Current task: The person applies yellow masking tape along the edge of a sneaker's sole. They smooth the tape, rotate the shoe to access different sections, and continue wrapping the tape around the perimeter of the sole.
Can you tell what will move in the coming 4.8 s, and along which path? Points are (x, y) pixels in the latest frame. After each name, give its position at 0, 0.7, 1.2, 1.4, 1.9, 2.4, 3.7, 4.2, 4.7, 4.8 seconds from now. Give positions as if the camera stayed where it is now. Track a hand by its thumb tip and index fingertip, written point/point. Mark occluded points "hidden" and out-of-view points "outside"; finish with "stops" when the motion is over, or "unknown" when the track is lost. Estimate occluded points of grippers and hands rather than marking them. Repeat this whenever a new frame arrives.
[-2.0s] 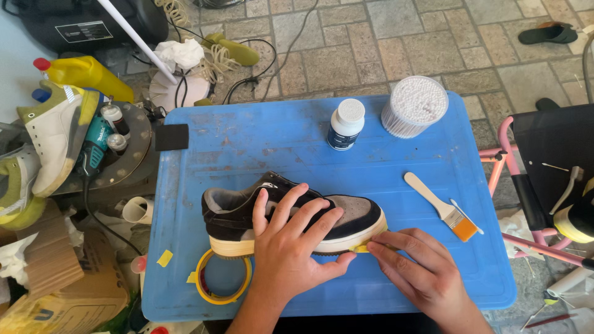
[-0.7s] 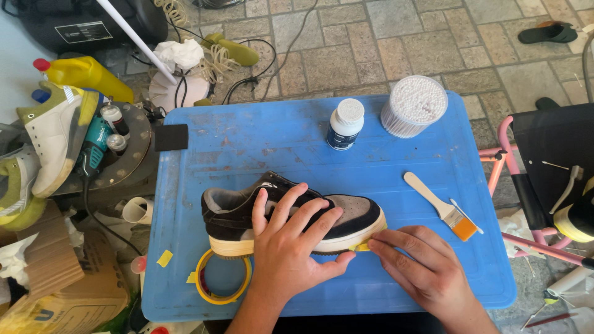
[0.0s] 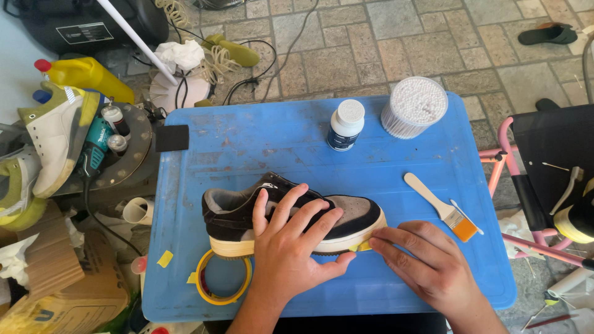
right hand: (381, 258)/(376, 237) (385, 258)/(375, 235) (387, 256)/(372, 234) (384, 255)/(373, 235) (386, 254)/(374, 231) (387, 252)/(374, 230) (375, 250)/(378, 243) (374, 251)/(376, 242) (368, 254)/(371, 247) (370, 253)/(375, 247)

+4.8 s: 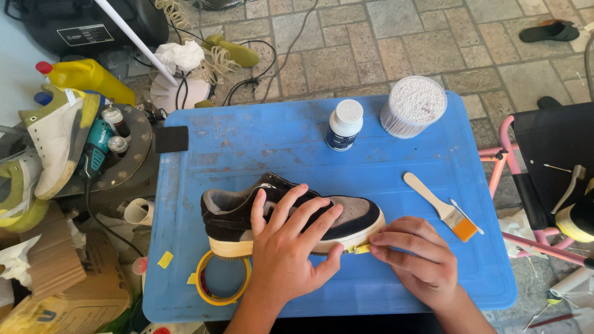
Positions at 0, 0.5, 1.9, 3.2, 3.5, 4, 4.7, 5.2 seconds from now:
black and grey star sneaker: (289, 219) (284, 217) (278, 208) (279, 205) (278, 204) (279, 206) (282, 201) (287, 193)
slim yellow craft knife: (366, 249) (383, 244) (369, 253) (393, 221) (407, 211) (407, 223) (390, 233) (389, 229)
left hand: (342, 246)/(338, 208) (343, 249)/(350, 239) (316, 217)/(302, 221) (323, 222)/(312, 219) (319, 217)/(310, 212) (324, 227)/(316, 206) (320, 224)/(315, 192) (308, 212)/(305, 206)
right hand: (370, 252)/(375, 246) (384, 242)/(390, 238) (370, 252)/(378, 247) (392, 229)/(393, 212) (407, 220)/(393, 213) (416, 219)/(390, 214) (387, 236)/(382, 232) (385, 232)/(380, 227)

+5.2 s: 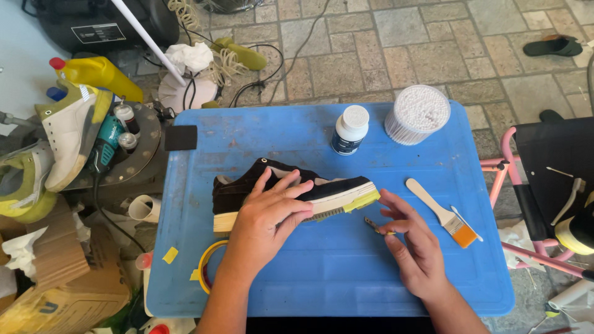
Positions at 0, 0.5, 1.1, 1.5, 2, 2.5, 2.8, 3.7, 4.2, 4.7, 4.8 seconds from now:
black and grey star sneaker: (291, 195) (291, 201) (292, 203) (295, 205) (297, 203) (300, 203) (298, 203) (314, 251) (330, 244) (325, 258) (324, 256)
slim yellow craft knife: (390, 233) (390, 232) (371, 250) (365, 255) (391, 251) (424, 242) (421, 247) (407, 267) stops
left hand: (311, 214)/(308, 208) (311, 235)/(308, 187) (316, 235)/(316, 187) (317, 236)/(319, 187) (309, 232)/(302, 229) (292, 244)/(276, 220) (281, 220)/(249, 179) (363, 297)/(316, 262) (296, 298)/(296, 285) (269, 246)/(253, 212) (271, 251)/(252, 220)
right hand: (386, 236)/(381, 231) (390, 235)/(381, 232) (377, 250)/(369, 246) (374, 249)/(369, 247) (400, 245)/(393, 239) (418, 238)/(424, 223) (375, 237)/(386, 206) (352, 263)/(332, 242) (402, 259)/(397, 237) (414, 226)/(411, 211) (403, 233)/(393, 211)

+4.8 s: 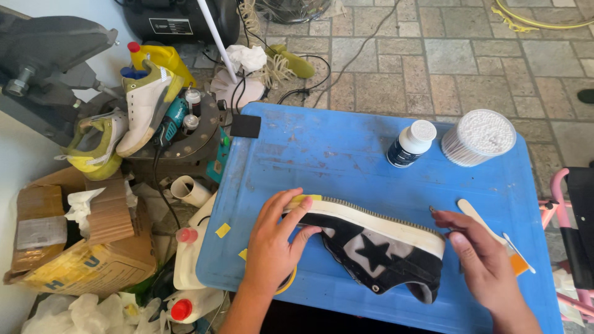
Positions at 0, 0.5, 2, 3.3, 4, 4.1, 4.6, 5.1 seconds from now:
black and grey star sneaker: (369, 244) (374, 237) (337, 217) (295, 194) stops
roll of yellow masking tape: (281, 275) (273, 266) (476, 215) (427, 214) (406, 215) (407, 211) (402, 224) (395, 220)
left hand: (321, 229)/(309, 198) (265, 254)/(258, 233) (313, 241)/(306, 188) (228, 248)/(221, 243) (387, 263)/(376, 219) (396, 244)/(387, 201) (410, 258)/(408, 201) (410, 252)/(379, 196)
right hand: (450, 235)/(440, 214) (411, 266)/(396, 219) (507, 244)/(466, 235) (472, 215)/(438, 236) (447, 228)/(418, 227) (434, 234)/(412, 230) (411, 247)/(400, 223) (419, 253)/(409, 234)

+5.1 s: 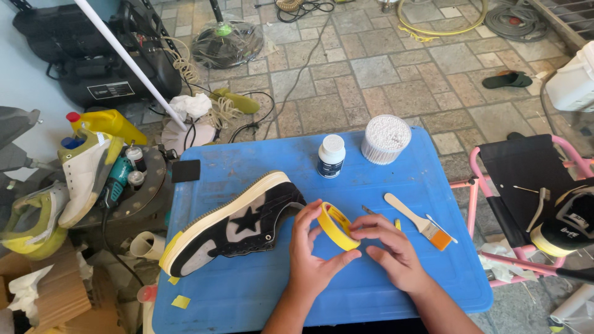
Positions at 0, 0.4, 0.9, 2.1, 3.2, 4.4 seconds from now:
roll of yellow masking tape: (339, 226) (352, 227) (357, 229) (358, 233) (358, 242) (349, 231)
left hand: (357, 253)/(320, 208) (352, 254)/(336, 224) (342, 239)/(339, 228) (339, 240)/(335, 232) (334, 251)/(330, 245) (324, 238)/(316, 237)
right hand: (367, 252)/(355, 237) (361, 251)/(353, 238) (353, 253)/(351, 241) (356, 247)/(353, 243) (371, 264)/(364, 254) (377, 248)/(357, 239)

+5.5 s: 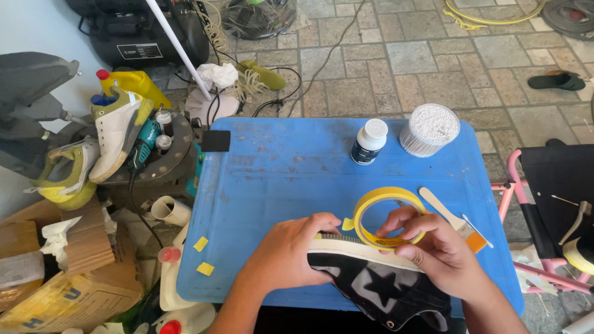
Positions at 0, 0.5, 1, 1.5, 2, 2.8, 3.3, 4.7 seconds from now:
roll of yellow masking tape: (390, 218) (361, 217) (365, 219) (364, 229) (368, 232) (374, 239) stops
left hand: (330, 277)/(332, 222) (334, 243)/(323, 214) (320, 229)/(316, 213) (331, 254)/(321, 226) (321, 237)/(317, 223) (317, 240)/(309, 229) (317, 239)/(307, 229) (316, 244)/(309, 234)
right hand: (399, 251)/(404, 238) (380, 243)/(380, 240) (381, 245)/(379, 240) (381, 252)/(376, 244) (384, 253)/(382, 241) (396, 255)/(385, 241) stops

